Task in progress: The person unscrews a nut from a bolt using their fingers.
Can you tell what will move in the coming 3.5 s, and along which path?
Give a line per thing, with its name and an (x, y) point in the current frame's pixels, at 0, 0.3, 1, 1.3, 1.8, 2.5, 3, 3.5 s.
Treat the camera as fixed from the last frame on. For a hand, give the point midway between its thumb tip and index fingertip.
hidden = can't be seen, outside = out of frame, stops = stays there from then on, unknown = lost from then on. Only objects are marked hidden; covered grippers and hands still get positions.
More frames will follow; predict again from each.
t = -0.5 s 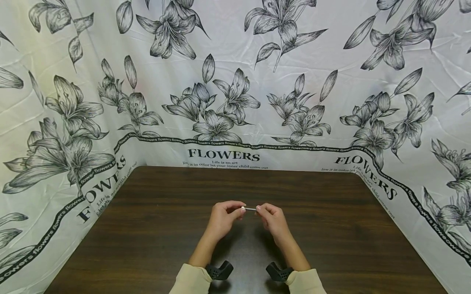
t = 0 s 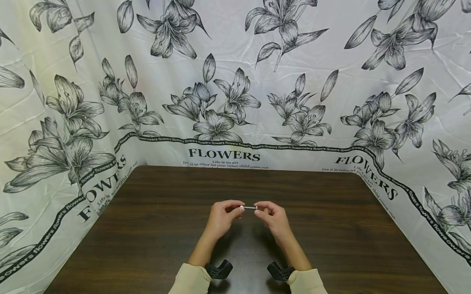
silver metal bolt: (249, 207) (249, 207) (249, 208) (248, 209) (247, 211) (244, 213) (242, 216) (242, 221)
small metal nut: (257, 208) (257, 208) (256, 209) (256, 210) (255, 211) (255, 211) (256, 219) (254, 221)
left hand: (240, 209) (239, 209) (239, 211) (239, 211) (238, 213) (234, 215) (232, 218) (233, 221)
right hand: (251, 210) (250, 210) (250, 211) (250, 211) (249, 213) (249, 214) (250, 221) (249, 224)

